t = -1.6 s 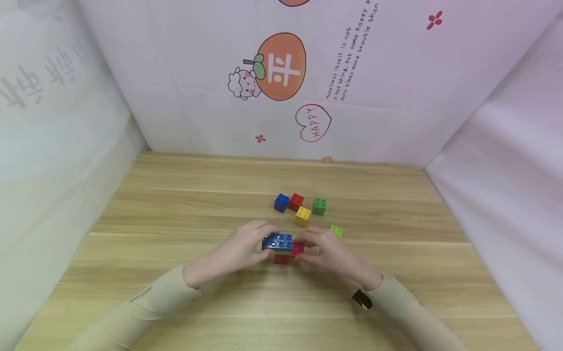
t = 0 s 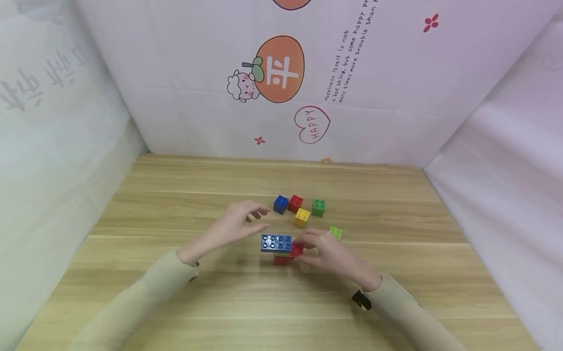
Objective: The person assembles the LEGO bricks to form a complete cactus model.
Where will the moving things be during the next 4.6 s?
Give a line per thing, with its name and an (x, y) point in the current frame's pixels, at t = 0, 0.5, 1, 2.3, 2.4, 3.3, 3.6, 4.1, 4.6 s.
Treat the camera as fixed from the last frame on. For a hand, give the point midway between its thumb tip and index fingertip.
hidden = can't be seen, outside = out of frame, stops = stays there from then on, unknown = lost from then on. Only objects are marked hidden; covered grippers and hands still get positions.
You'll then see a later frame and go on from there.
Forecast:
small blue square brick: (280, 204) (280, 204) (280, 204) (280, 204) (281, 204) (278, 208) (275, 207) (272, 206) (268, 206)
left hand: (278, 219) (276, 208) (280, 202) (288, 201) (288, 202) (285, 205) (283, 205) (280, 204) (275, 205)

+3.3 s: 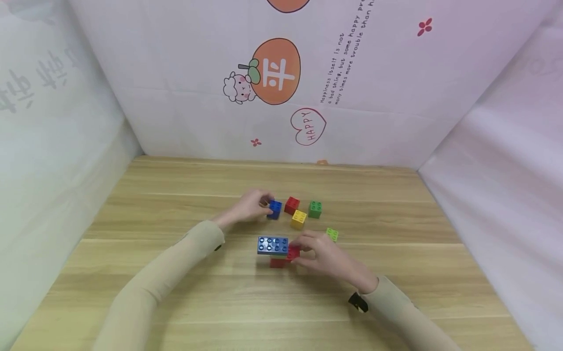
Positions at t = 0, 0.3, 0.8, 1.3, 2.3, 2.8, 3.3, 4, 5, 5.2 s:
multicolored LEGO assembly with long blue top: (278, 251) (278, 251) (278, 251) (280, 248) (283, 241) stops
small blue square brick: (274, 210) (272, 209) (269, 208) (265, 208) (260, 211) (261, 215) (263, 223) stops
left hand: (282, 207) (279, 206) (277, 206) (272, 206) (267, 211) (268, 215) (269, 222) (270, 225) stops
right hand: (299, 255) (299, 255) (299, 255) (300, 252) (303, 244) (303, 243) (304, 243) (302, 239) (296, 235) (296, 234)

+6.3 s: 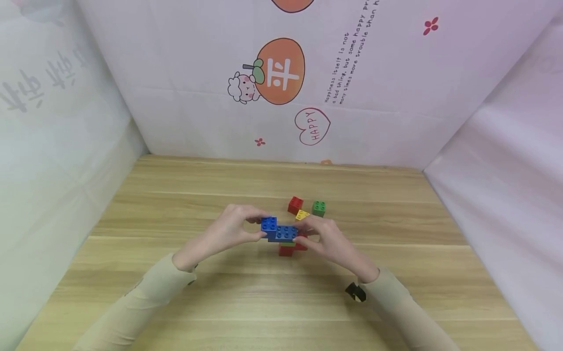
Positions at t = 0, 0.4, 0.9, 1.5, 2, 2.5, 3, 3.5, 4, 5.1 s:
left hand: (277, 227) (277, 227) (278, 229) (287, 233) (290, 235) stops
right hand: (301, 234) (301, 235) (301, 236) (302, 236) (303, 235) (322, 229) (338, 228) (344, 233) (344, 235) (339, 234)

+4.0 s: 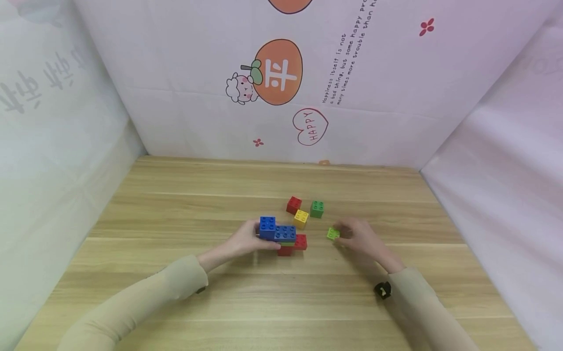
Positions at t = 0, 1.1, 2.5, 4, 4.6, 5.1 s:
lime green square brick: (333, 234) (328, 232) (309, 239) stops
right hand: (342, 235) (337, 234) (317, 241) stops

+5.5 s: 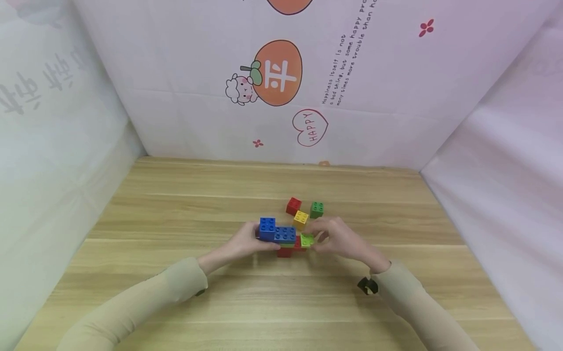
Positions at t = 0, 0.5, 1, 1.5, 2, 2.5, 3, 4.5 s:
dark green square brick: (317, 210) (317, 210) (317, 210) (317, 210) (317, 210) (316, 209) (317, 213) (318, 223)
right hand: (315, 242) (315, 242) (322, 225) (329, 210) (331, 208) (329, 209) (329, 212) (330, 223)

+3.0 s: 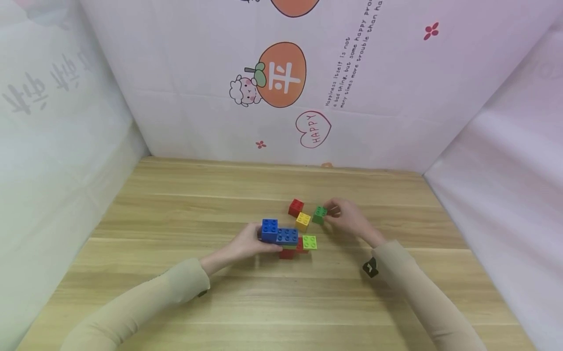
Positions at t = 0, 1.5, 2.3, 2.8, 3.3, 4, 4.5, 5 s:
dark green square brick: (320, 214) (321, 225) (320, 232) (319, 237) stops
right hand: (332, 214) (333, 225) (333, 231) (331, 234) stops

